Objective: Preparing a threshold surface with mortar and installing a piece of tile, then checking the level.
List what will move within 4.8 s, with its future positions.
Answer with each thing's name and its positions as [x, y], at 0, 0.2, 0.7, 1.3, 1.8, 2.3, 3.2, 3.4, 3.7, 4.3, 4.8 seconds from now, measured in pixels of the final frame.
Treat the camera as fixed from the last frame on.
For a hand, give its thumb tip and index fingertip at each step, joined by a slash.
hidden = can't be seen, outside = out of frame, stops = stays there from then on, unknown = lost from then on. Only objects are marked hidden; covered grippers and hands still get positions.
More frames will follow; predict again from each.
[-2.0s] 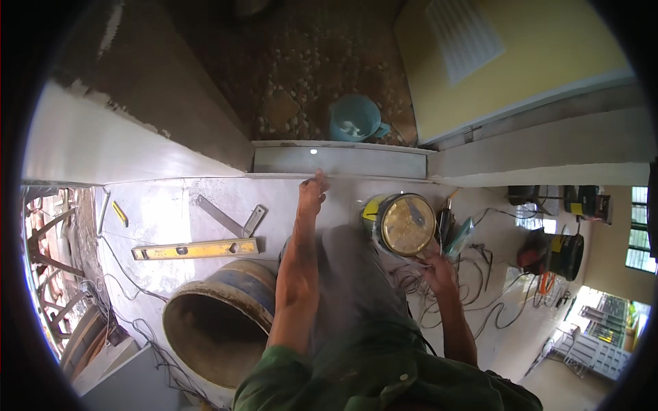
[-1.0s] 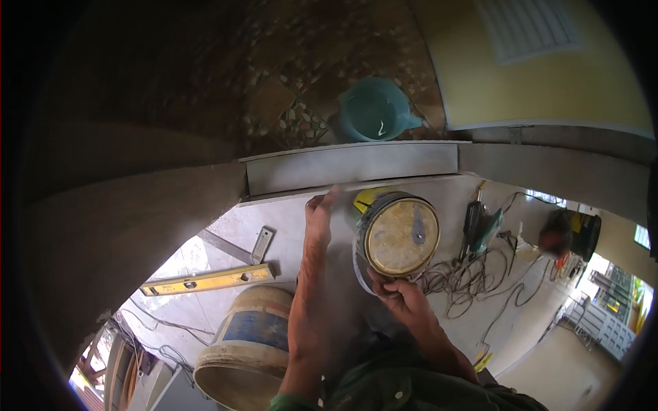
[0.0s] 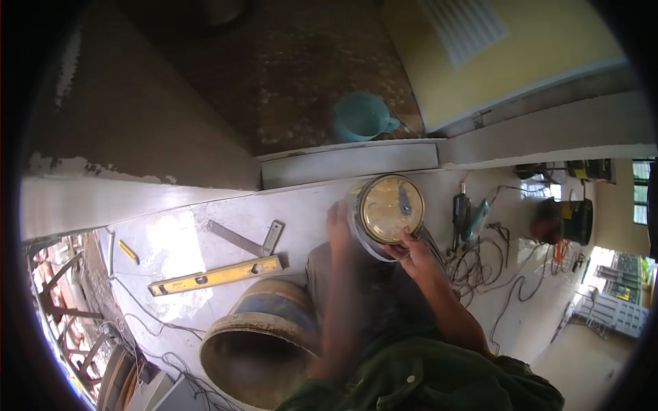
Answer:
left hand: [343, 200]/[341, 199] [362, 230]/[353, 220] [370, 246]/[350, 232] [300, 171]/[288, 168] [303, 173]/[289, 161] [360, 293]/[343, 272] [368, 300]/[346, 278] [371, 298]/[348, 276] [374, 293]/[350, 272] [319, 382]/[316, 365] [327, 371]/[323, 365]
right hand: [405, 230]/[398, 227] [411, 229]/[402, 227] [426, 238]/[411, 237] [405, 188]/[402, 163] [410, 185]/[410, 160] [419, 263]/[426, 241] [417, 276]/[427, 252] [420, 274]/[429, 250] [424, 270]/[433, 248] [426, 271]/[433, 251] [290, 254]/[295, 240]

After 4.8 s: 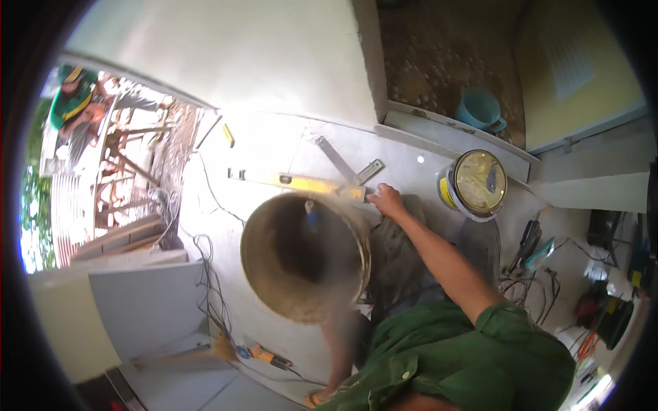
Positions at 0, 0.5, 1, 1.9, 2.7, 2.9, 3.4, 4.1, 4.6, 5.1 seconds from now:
small yellow and black paint can: [474, 184] [474, 184] [474, 184] [474, 184] [474, 184] [474, 184] [474, 184] [474, 184] [495, 173] [468, 187]
yellow spirit level: [300, 183] [307, 179] [443, 167] [558, 165] [542, 159] [540, 160] [525, 166] [195, 328] [356, 247] [437, 241]
left hand: [348, 306]/[346, 303] [337, 297]/[346, 295] [314, 320]/[322, 327] [462, 119]/[465, 115] [454, 113]/[458, 109] [462, 120]/[467, 115] [378, 225]/[371, 223] [251, 355]/[248, 348] [325, 349]/[324, 339] [377, 315]/[372, 311]
right hand: [371, 198]/[380, 190] [353, 189]/[357, 182] [523, 136]/[531, 114] [600, 211]/[607, 203] [577, 203]/[581, 198] [574, 206]/[580, 202] [573, 243]/[584, 236] [517, 209]/[517, 193] [486, 187]/[489, 174] [472, 201]/[471, 197]

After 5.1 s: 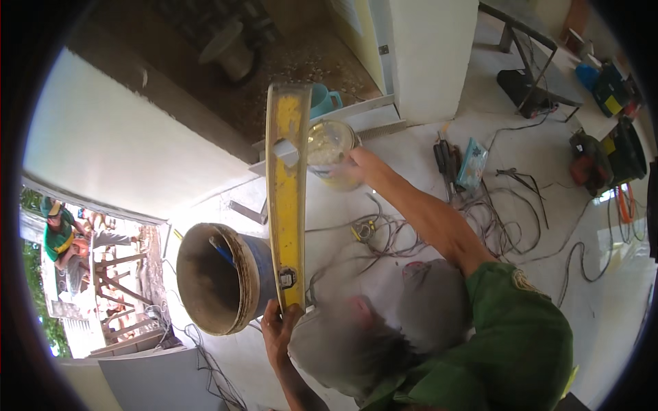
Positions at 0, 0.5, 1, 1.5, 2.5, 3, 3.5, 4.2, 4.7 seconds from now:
small yellow and black paint can: [333, 154] [411, 138] [475, 133] [502, 138] stops
yellow spirit level: [288, 200] [351, 174] [368, 182] [390, 172] [387, 167] stops
left hand: [297, 305]/[293, 303] [313, 276]/[305, 273] [331, 248]/[321, 246] [365, 190]/[360, 186] [309, 154]/[303, 139] [306, 150]/[308, 144] [305, 158]/[309, 152] [309, 158]/[309, 152] [311, 157]/[309, 152]
right hand: [346, 162]/[347, 161] [431, 163]/[426, 154] [494, 155]/[493, 144] [521, 156]/[516, 155] [379, 135]/[375, 123] [380, 131]/[378, 125] [381, 136]/[379, 133] stops

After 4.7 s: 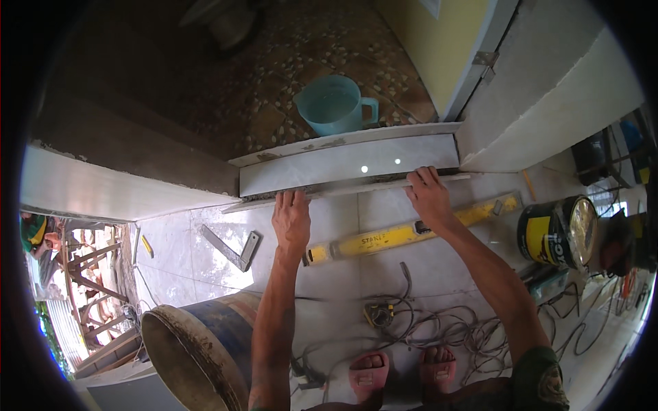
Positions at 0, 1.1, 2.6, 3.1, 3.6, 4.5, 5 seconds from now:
yellow spirit level: [413, 230] [413, 230] [413, 232] [399, 266] [406, 266] [392, 268] [392, 268]
left hand: [305, 200]/[302, 193] [299, 189]/[301, 182] [308, 186]/[304, 176] [311, 188]/[305, 177] [307, 188]/[306, 182] [307, 190]/[306, 184] [313, 204]/[300, 185]
right hand: [411, 188]/[412, 180] [406, 183]/[411, 176] [392, 251]/[385, 223] [369, 260]/[371, 233] [405, 276]/[401, 249] [359, 200]/[363, 199] [358, 188]/[355, 192]

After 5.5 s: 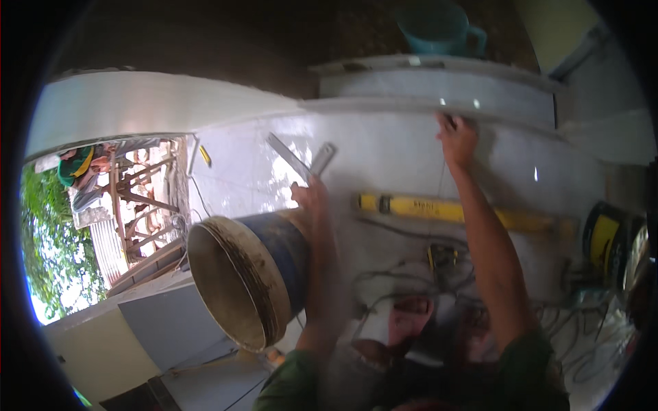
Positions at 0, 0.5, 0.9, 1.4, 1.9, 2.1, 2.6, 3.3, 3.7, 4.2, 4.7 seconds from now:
long narrow tile strip: [432, 107] [440, 108] [433, 111] [442, 112] stops
left hand: [329, 172]/[309, 178] [397, 252]/[382, 235] [426, 312]/[428, 302] [431, 309]/[434, 301] [428, 313]/[430, 307] [435, 308]/[436, 301] [431, 308]/[434, 297] [427, 309]/[430, 302] [425, 304]/[426, 298] [432, 310]/[435, 301] [433, 306]/[429, 308]

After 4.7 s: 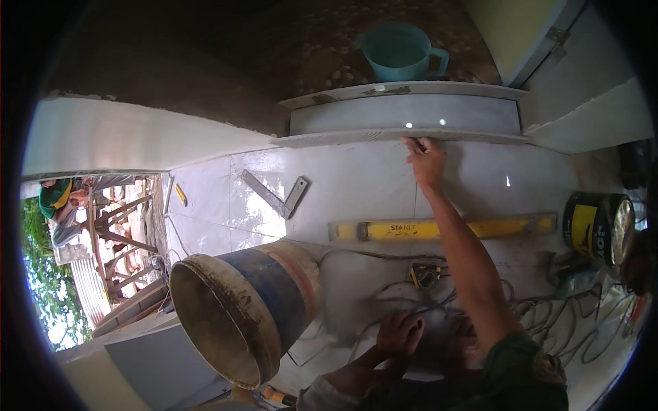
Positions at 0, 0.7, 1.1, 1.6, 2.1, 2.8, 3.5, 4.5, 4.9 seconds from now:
left hand: [418, 325]/[415, 327] [417, 327]/[419, 319] [418, 328]/[419, 320] [417, 327]/[419, 320] [419, 327]/[418, 322] [417, 331]/[417, 321] [418, 325]/[417, 316] stops
right hand: [407, 140]/[411, 143] [406, 139]/[412, 143] [400, 132]/[403, 133] [401, 126]/[404, 127] [403, 125]/[403, 126] [405, 122]/[405, 124] [408, 112]/[411, 114] [400, 122]/[403, 129] [388, 119]/[395, 128]

